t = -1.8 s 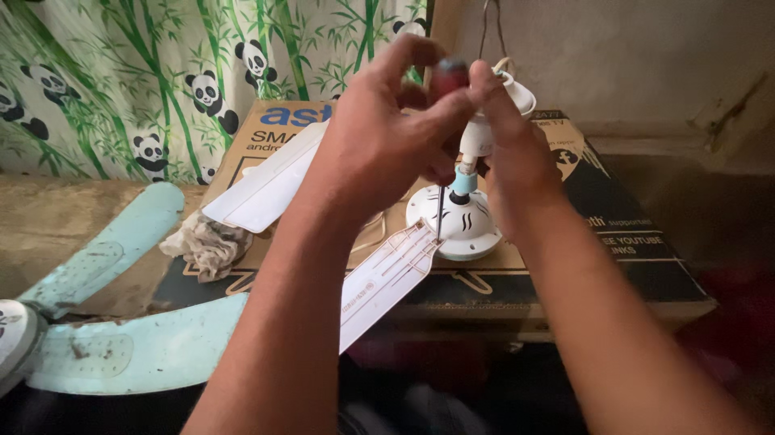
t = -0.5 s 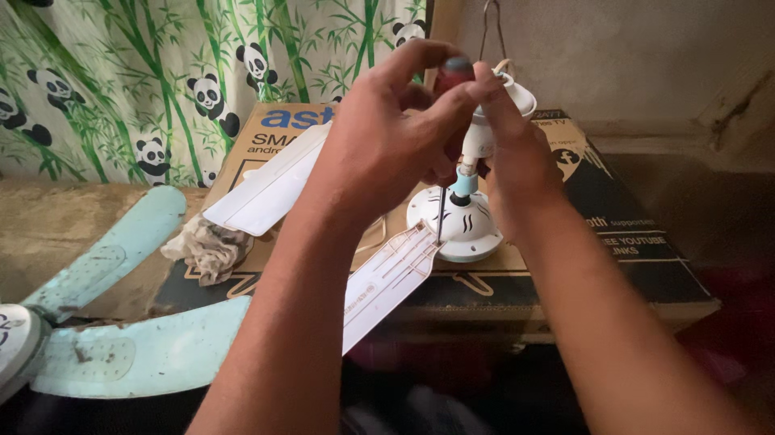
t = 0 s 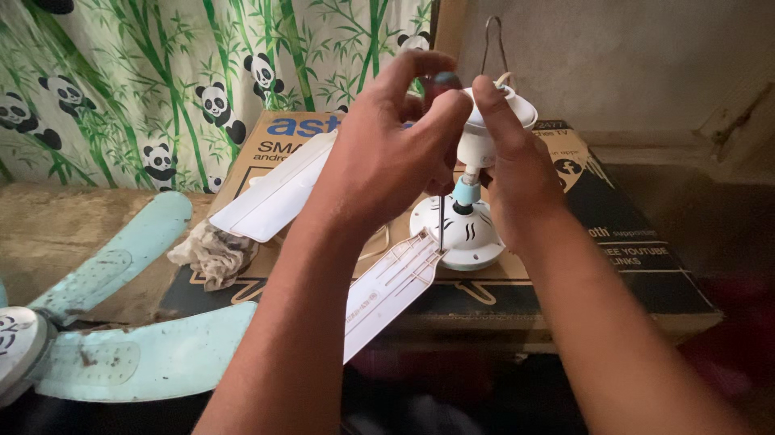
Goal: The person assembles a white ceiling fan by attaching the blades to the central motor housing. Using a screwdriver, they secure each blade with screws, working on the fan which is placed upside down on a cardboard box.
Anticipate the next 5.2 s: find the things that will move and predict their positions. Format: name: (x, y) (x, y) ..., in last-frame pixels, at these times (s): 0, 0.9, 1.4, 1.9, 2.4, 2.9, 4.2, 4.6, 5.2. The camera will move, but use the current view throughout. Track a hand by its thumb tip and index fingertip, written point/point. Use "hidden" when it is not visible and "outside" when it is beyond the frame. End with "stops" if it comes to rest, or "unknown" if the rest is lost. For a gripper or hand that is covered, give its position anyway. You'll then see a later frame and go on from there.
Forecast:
red-handled screwdriver: (444, 151) (448, 149) (418, 162) (407, 166) (364, 285) hidden (386, 279) (385, 275) (396, 232)
white ceiling fan motor with canopy and hook: (467, 188) (466, 190) (465, 185) (467, 186) (462, 190) (467, 183) (469, 164) (471, 163) (474, 159)
white fan blade: (367, 306) (367, 306) (367, 306) (367, 306) (367, 306) (307, 339) (390, 287) (385, 292) (368, 303)
left hand: (464, 95)/(451, 64) (476, 104)/(456, 81) (443, 91)/(419, 104) (419, 91)/(406, 111) (397, 193)/(379, 221) (424, 236)/(409, 242) (433, 212)/(416, 217) (432, 204)/(416, 211) (405, 175)/(389, 175)
right hand: (489, 87)/(455, 100) (488, 91)/(456, 96) (549, 129)/(501, 149) (437, 250)/(444, 244) (434, 256)/(441, 252) (443, 239)/(473, 224) (452, 191)/(478, 177) (452, 192)/(475, 178) (459, 196)/(482, 176)

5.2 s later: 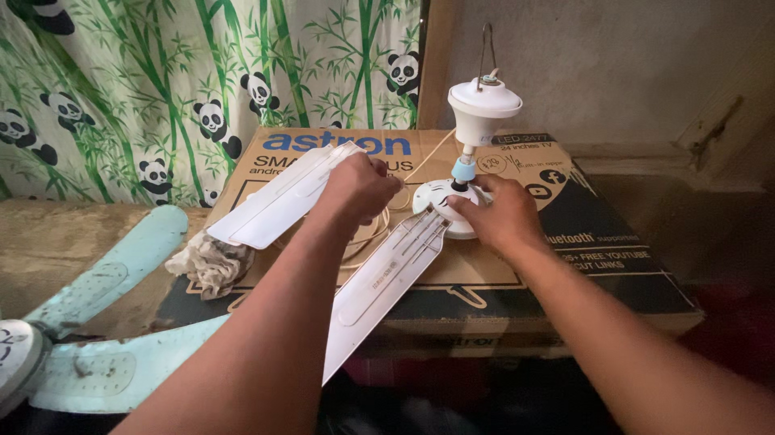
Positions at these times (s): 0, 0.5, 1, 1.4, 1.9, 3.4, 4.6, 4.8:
red-handled screwdriver: (391, 236) (399, 206) (337, 275) stops
white fan blade: (356, 307) (356, 307) (330, 314) (332, 314) (381, 305) (205, 352) (235, 346) (232, 343)
left hand: (399, 182)/(384, 182) (401, 208)/(392, 192) (438, 263)/(400, 206) (437, 262)/(404, 219) (439, 242)/(398, 215) (357, 257)/(305, 241) (358, 256)/(324, 234) (351, 260)/(328, 238)
right hand: (451, 201)/(473, 183) (452, 220)/(489, 202) (453, 221)/(487, 203) (453, 221)/(487, 206) (430, 199)/(442, 190) (340, 228)/(347, 222) (338, 207)/(349, 212) (337, 215)/(349, 218)

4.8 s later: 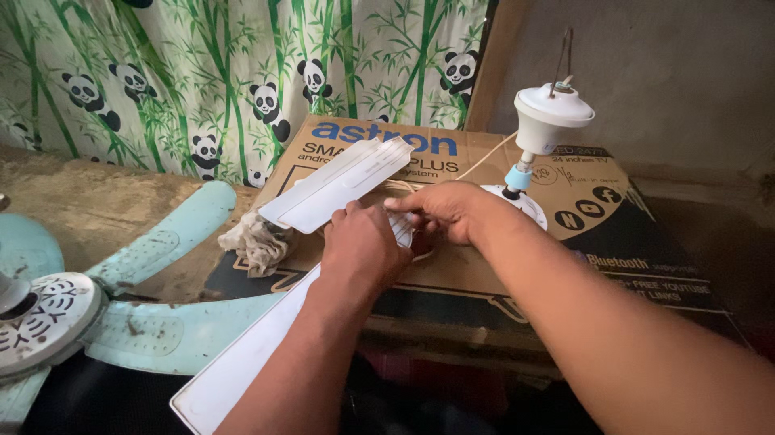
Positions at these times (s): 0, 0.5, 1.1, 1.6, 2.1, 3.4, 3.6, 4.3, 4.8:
white fan blade: (285, 314) (289, 319) (294, 320) (297, 324) (295, 325) (267, 323) (265, 315) (335, 185) (354, 167)
stack of white fan blades: (335, 184) (335, 184) (335, 184) (335, 184) (335, 184) (335, 184) (335, 184) (346, 181) (354, 174)
left hand: (400, 250)/(379, 226) (398, 233)/(377, 226) (397, 242)/(377, 224) (400, 248)/(377, 226) (397, 244)/(376, 229) (389, 239)/(349, 231) (377, 231)/(344, 221) (326, 180)/(314, 177) (337, 180)/(331, 162)
right hand: (388, 205)/(400, 210) (399, 193)/(399, 202) (399, 194)/(398, 201) (396, 199)/(400, 214) (396, 199)/(399, 213) (392, 209)/(395, 212) (396, 192)/(398, 208) (424, 138)/(417, 149) (471, 165)/(463, 179)

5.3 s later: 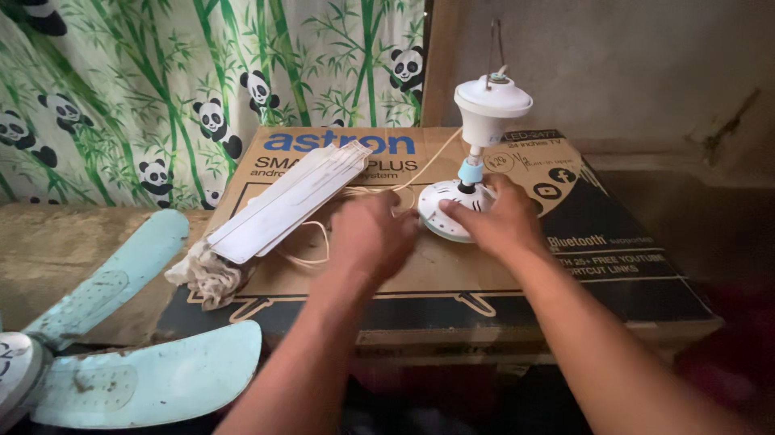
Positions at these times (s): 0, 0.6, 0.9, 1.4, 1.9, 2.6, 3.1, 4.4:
red-handled screwdriver: (372, 254) (392, 235) (379, 237) (395, 173) (441, 166) (452, 170) (450, 177) (433, 170)
white ceiling fan motor with canopy and hook: (472, 168) (469, 174) (469, 185) (454, 200) (461, 195) (466, 190) (466, 193) (469, 204)
left hand: (416, 222)/(394, 213) (395, 252)/(381, 237) (387, 230)/(375, 242) (404, 167)/(390, 157) (443, 167)/(428, 124) (451, 180)/(443, 130) (456, 183)/(439, 135) (435, 134)/(440, 116)
right hand: (445, 206)/(482, 181) (455, 192)/(463, 192) (457, 208)/(459, 209) (445, 228)/(454, 215) (458, 195)/(458, 209) (458, 201)/(452, 201) (463, 202)/(457, 203) (466, 115)/(476, 105)

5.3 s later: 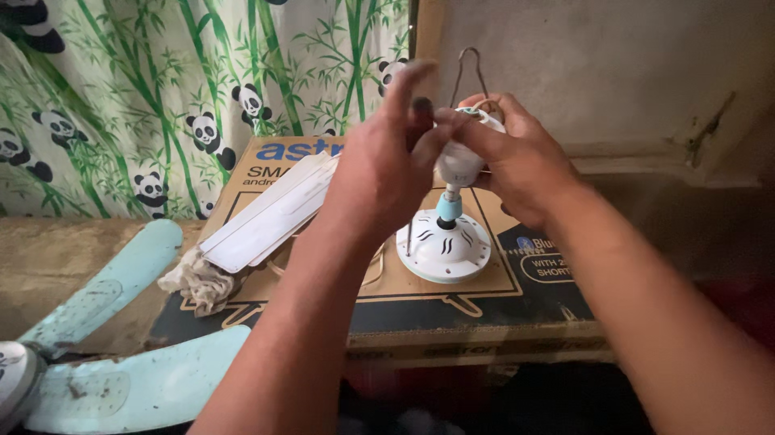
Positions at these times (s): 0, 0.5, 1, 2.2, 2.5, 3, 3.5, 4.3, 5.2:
red-handled screwdriver: (415, 169) (414, 181) (416, 162) (408, 172) (397, 166) (409, 163) (411, 165) (408, 173) (403, 164)
left hand: (442, 132)/(425, 75) (430, 125)/(417, 120) (451, 110)/(431, 87) (431, 134)/(415, 100) (432, 127)/(397, 85) (446, 134)/(396, 111) (429, 133)/(413, 86) (439, 127)/(394, 109) (434, 126)/(387, 88)
right hand: (451, 115)/(459, 110) (449, 118)/(456, 115) (450, 118)/(455, 111) (470, 109)/(459, 112) (475, 111)/(460, 113) (482, 111)/(466, 114) (478, 109)/(464, 109) (474, 114)/(461, 109) (471, 116)/(464, 105)

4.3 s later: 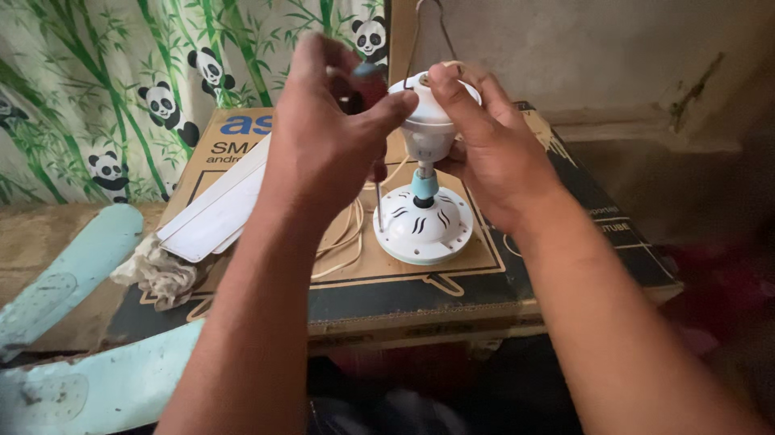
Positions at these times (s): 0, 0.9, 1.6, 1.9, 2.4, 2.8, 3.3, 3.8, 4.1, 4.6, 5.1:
red-handled screwdriver: (375, 145) (369, 135) (372, 139) (373, 142) (377, 140) (366, 142) (373, 133) (382, 136) (369, 130) stops
left hand: (408, 90)/(357, 70) (403, 90)/(347, 45) (393, 80)/(351, 46) (401, 89)/(360, 74) (387, 72)/(379, 48) (394, 84)/(349, 54) (412, 93)/(356, 68) (398, 98)/(374, 68) (396, 96)/(348, 67) (391, 94)/(337, 71) (396, 99)/(342, 79)
right hand: (447, 75)/(434, 71) (443, 77)/(437, 66) (442, 68)/(431, 70) (446, 69)/(433, 67) (447, 72)/(431, 72) (441, 67)/(427, 73) (441, 74)/(428, 72) (457, 70)/(436, 70) (472, 79)/(437, 72) (464, 82)/(435, 67) (471, 79)/(439, 65)

